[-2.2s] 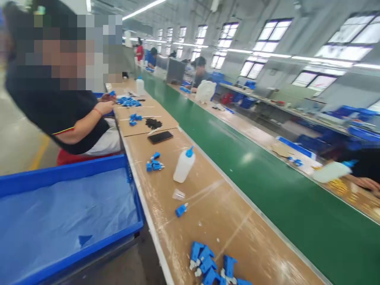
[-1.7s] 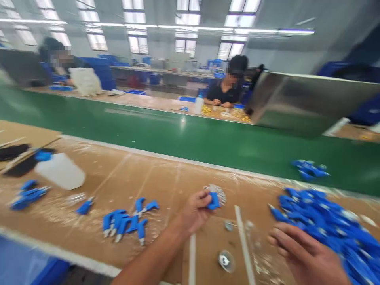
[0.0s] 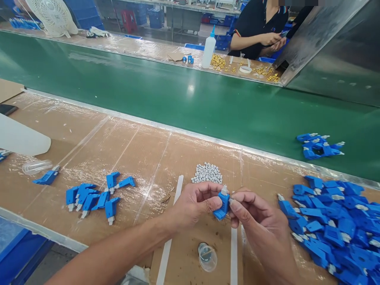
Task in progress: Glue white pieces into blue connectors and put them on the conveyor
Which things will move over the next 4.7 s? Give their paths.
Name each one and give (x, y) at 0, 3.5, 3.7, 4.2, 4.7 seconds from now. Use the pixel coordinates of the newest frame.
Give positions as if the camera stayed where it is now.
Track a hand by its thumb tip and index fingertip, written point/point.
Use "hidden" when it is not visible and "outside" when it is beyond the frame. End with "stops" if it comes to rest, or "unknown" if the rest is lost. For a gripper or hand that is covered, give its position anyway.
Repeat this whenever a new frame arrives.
blue connector with white tip: (222, 204) (296, 271) (285, 242) (259, 229) (240, 219)
left hand: (225, 200)/(230, 196) outside/(276, 274) (317, 257)/(275, 251) unknown
right hand: (232, 202)/(230, 207) (295, 277)/(265, 247) (300, 269)/(272, 246) unknown

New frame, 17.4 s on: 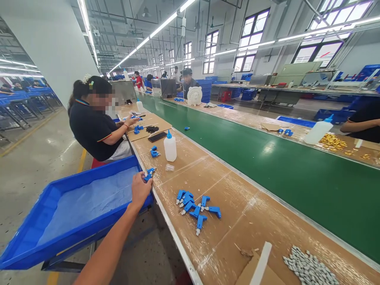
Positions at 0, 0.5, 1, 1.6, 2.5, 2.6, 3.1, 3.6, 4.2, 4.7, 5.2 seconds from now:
pair of blue connectors: (148, 174) (161, 157) stops
blue connector with white tip: hidden hidden hidden outside outside outside outside outside outside outside (288, 276)

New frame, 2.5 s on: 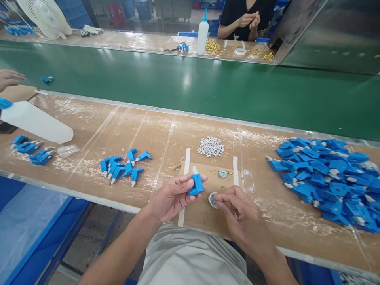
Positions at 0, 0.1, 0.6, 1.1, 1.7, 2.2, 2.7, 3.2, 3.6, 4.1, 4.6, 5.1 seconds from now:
blue connector with white tip: (197, 184) (198, 187) (215, 196) (215, 197) (212, 196) (196, 181) (192, 173) (199, 171) (210, 173) (211, 190) (210, 193) (214, 198)
thin wooden glue stick: (221, 201) (226, 199) (234, 193) (229, 189) (226, 191) (231, 174) (231, 173) stops
small white piece: hidden hidden hidden hidden hidden hidden (217, 153) (225, 153) (221, 168) (223, 183) (219, 192) (223, 196)
left hand: (195, 183)/(205, 179) (197, 184)/(207, 180) (216, 190)/(225, 195) (215, 190)/(223, 199) (215, 189)/(220, 196) (196, 173)/(201, 179) (193, 167)/(199, 174) (200, 165)/(204, 173) (211, 165)/(218, 172) (214, 180)/(215, 189) (212, 185)/(214, 192) (215, 189)/(218, 196)
right hand: (221, 200)/(216, 202) (227, 197)/(222, 200) (249, 191)/(247, 189) (237, 191)/(234, 187) (236, 194)/(233, 192) (232, 181)/(228, 176) (218, 153)/(218, 156) (221, 150)/(223, 159) (224, 164)/(221, 176) (226, 181)/(224, 186) (225, 189)/(220, 192) (229, 192)/(223, 195)

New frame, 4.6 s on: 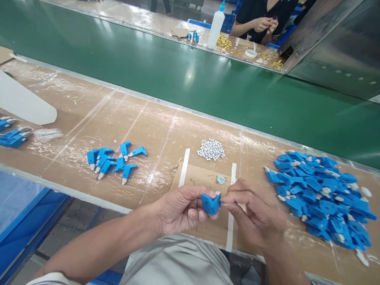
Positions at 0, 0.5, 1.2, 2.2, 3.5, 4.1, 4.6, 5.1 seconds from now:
blue connector with white tip: (211, 203) (215, 210) (222, 216) (223, 218) (224, 227) (227, 209) (235, 88) (243, 92)
small white piece: (221, 203) (226, 209) (230, 208) (230, 212) (232, 220) (227, 198) hidden hidden
left hand: (213, 194)/(215, 203) (217, 199)/(220, 209) (224, 204)/(220, 210) (229, 210)/(228, 218) (230, 216)/(230, 222) (222, 207)/(229, 214) (243, 84)/(238, 76) (273, 175)/(280, 176)
right hand: (227, 201)/(223, 204) (232, 205)/(228, 209) (230, 217)/(236, 210) (237, 213)/(232, 210) (238, 218)/(235, 220) (268, 219)/(263, 224) (281, 238)/(267, 243) (299, 225)/(284, 233)

